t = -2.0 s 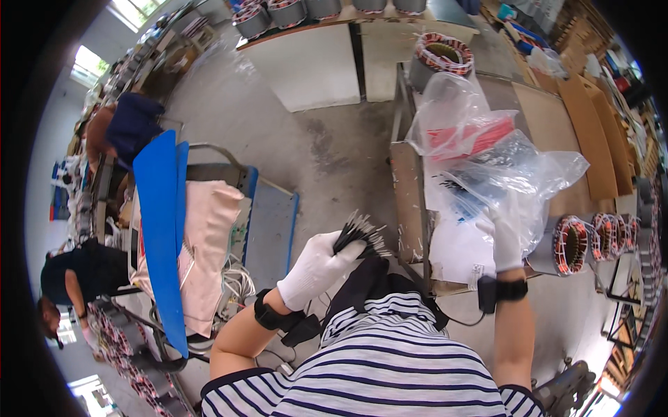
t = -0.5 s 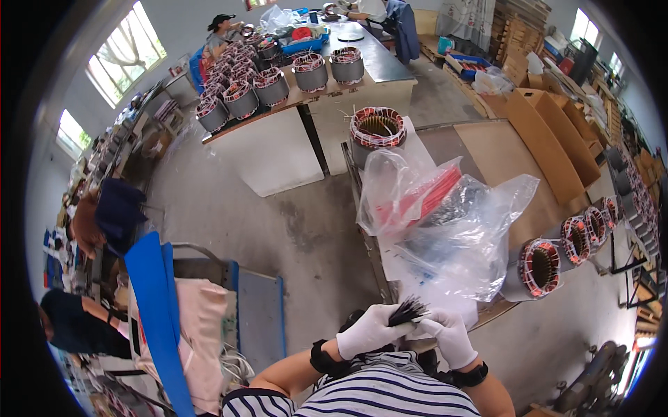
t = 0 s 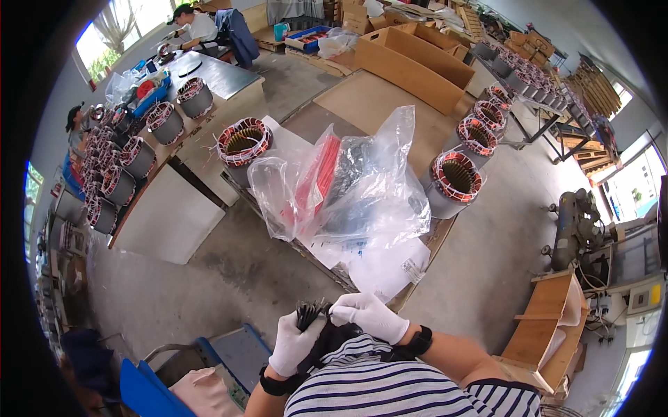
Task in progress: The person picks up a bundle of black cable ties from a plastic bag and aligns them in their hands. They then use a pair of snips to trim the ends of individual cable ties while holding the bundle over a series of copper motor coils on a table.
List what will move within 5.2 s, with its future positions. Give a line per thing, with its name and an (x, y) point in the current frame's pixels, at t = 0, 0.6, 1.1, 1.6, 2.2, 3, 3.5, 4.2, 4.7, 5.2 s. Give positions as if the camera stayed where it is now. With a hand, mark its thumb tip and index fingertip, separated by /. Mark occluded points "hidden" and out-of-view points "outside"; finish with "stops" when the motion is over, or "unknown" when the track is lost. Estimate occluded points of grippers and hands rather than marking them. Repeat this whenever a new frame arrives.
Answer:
bundle of black cable ties: (308, 316) (318, 294) (186, 222) (183, 213) (175, 205) (174, 154) (189, 138) (194, 127) (194, 126) (219, 121)
left hand: (320, 318)/(323, 325) (322, 298)/(321, 288) (195, 220)/(198, 224) (192, 212)/(194, 216) (185, 205)/(187, 207) (183, 158)/(184, 161) (193, 144)/(193, 148) (197, 134)/(197, 138) (197, 136)/(198, 139) (214, 131)/(213, 135)
right hand: (334, 310)/(332, 321) (345, 292)/(341, 299) (234, 171)/(237, 156) (227, 139)/(235, 132) (221, 182)/(217, 170) (211, 204)/(217, 200) (180, 182)/(182, 173) (222, 168)/(226, 162) (207, 164)/(211, 150) (204, 166)/(211, 156)

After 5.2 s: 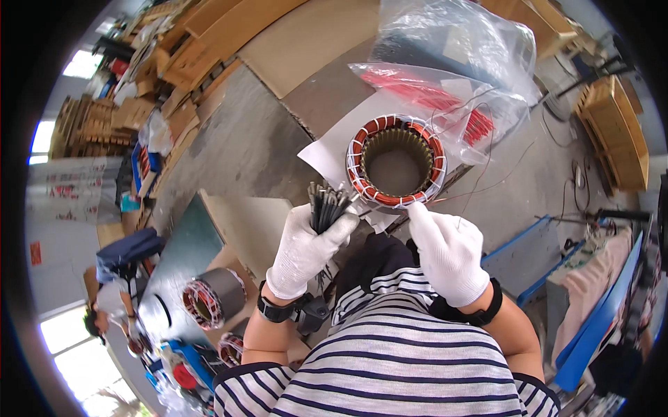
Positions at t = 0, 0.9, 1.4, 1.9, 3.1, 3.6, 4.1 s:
bundle of black cable ties: (326, 210) (348, 191) (378, 212) (379, 222) (388, 210) (388, 210) (377, 208)
left hand: (355, 216)/(353, 224) (367, 211)/(358, 219) (383, 228)/(388, 228) (382, 233)/(391, 227) (395, 225)/(390, 227) (394, 225)/(388, 227) (385, 225)/(389, 226)
right hand: (419, 240)/(414, 220) (395, 237)/(403, 214) (397, 238)/(405, 222) (401, 234)/(397, 244) (408, 230)/(402, 245) (409, 233)/(406, 239) (398, 235)/(396, 238)

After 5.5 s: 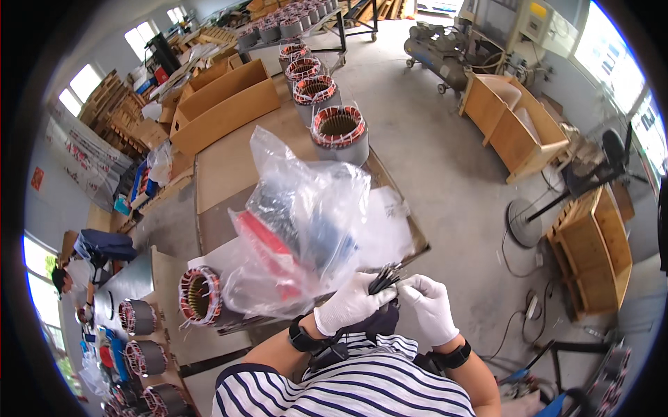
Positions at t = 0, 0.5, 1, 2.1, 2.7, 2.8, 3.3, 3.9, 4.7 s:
bundle of black cable ties: (382, 280) (406, 189) (415, 198) (367, 132) (365, 124) (366, 125) (363, 127) (361, 126) (367, 138)
left hand: (394, 292)/(392, 297) (417, 189)/(416, 196) (423, 188)/(429, 192) (375, 126)/(372, 128) (370, 119)/(366, 121) (370, 119)/(367, 123) (371, 122)/(371, 126) (369, 121)/(371, 126) (360, 138)/(350, 136)
right hand: (401, 291)/(397, 293) (451, 145)/(448, 150) (366, 108)/(364, 116) (373, 121)/(362, 113) (374, 119)/(367, 115) (378, 117)/(373, 115) (373, 115)/(375, 119) (371, 117)/(361, 112) (379, 103)/(360, 98)

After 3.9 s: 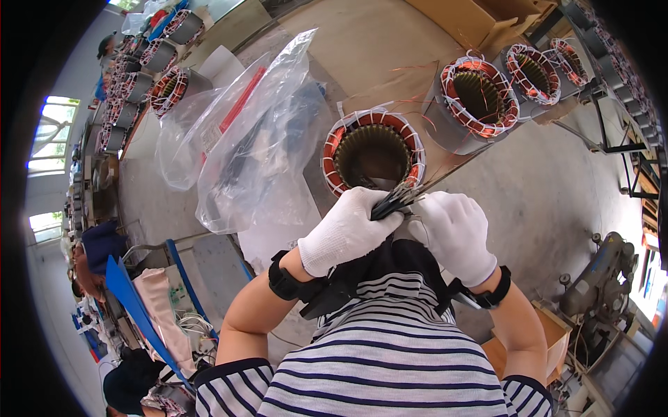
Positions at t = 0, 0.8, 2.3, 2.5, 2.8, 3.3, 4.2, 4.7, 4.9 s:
bundle of black cable ties: (390, 203) (320, 229) (475, 212) (478, 208) (486, 212) (491, 198) (459, 205) (472, 172) (494, 147)
left hand: (398, 219)/(396, 221) (324, 214)/(327, 195) (492, 207)/(493, 211) (496, 203)/(496, 206) (502, 210)/(501, 214) (508, 197)/(506, 202) (474, 199)/(476, 194) (487, 171)/(487, 171) (506, 153)/(504, 150)
right hand: (419, 218)/(424, 200) (433, 239)/(438, 201) (530, 177)/(521, 170) (520, 107)/(516, 102) (499, 122)/(501, 123) (482, 114)/(473, 104) (655, 190)/(642, 164) (524, 160)/(519, 146) (525, 160)/(526, 147)

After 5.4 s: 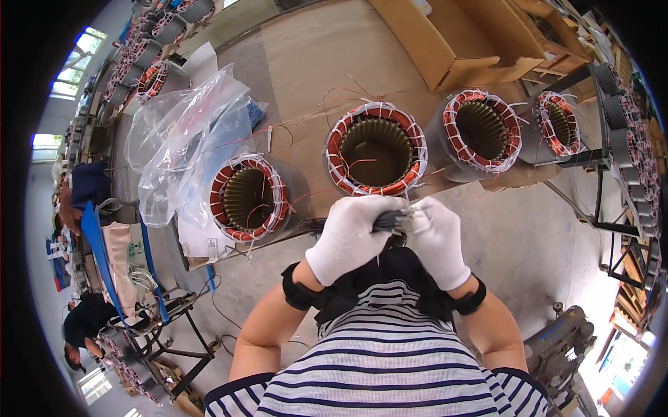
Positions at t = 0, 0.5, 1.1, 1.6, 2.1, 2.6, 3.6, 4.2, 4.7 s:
bundle of black cable ties: (390, 221) (384, 207) (388, 200) (387, 199) (386, 206) (377, 243) (426, 234) (431, 246) (451, 253)
left hand: (390, 219)/(402, 202) (388, 211)/(396, 205) (391, 209)/(400, 207) (391, 206)/(401, 204) (390, 209)/(399, 204) (380, 222)/(388, 206) (438, 240)/(438, 235) (445, 243)/(449, 237) (463, 252)/(461, 241)
right hand: (404, 216)/(410, 212) (405, 218)/(413, 208) (407, 230)/(411, 236) (419, 214)/(417, 217) (395, 264)/(395, 254) (422, 222)/(427, 203) (529, 181)/(523, 180) (482, 176)/(486, 147) (496, 169)/(502, 160)

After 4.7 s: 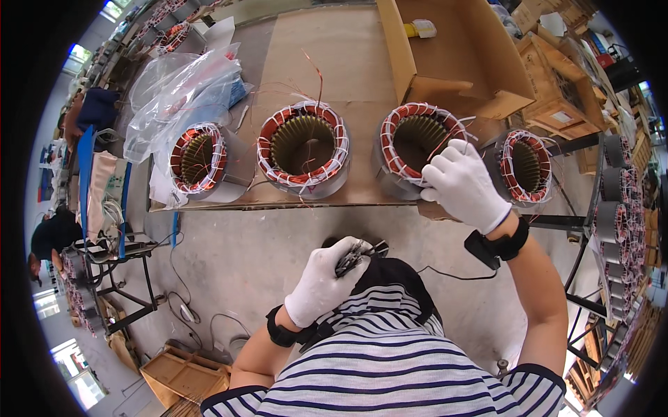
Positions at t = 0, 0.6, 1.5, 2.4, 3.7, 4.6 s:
bundle of black cable ties: (350, 260) (361, 222) (402, 209) (406, 200) (369, 215) (395, 201)
left hand: (363, 262)/(365, 251) (377, 224)/(380, 226) (409, 212)/(418, 200) (411, 205)/(418, 206) (382, 204)/(394, 193) (398, 205)/(400, 191)
right hand: (429, 192)/(436, 184) (428, 217)/(427, 205) (422, 219)/(426, 221) (431, 211)/(423, 221) (391, 255)/(400, 243) (417, 220)/(408, 219)

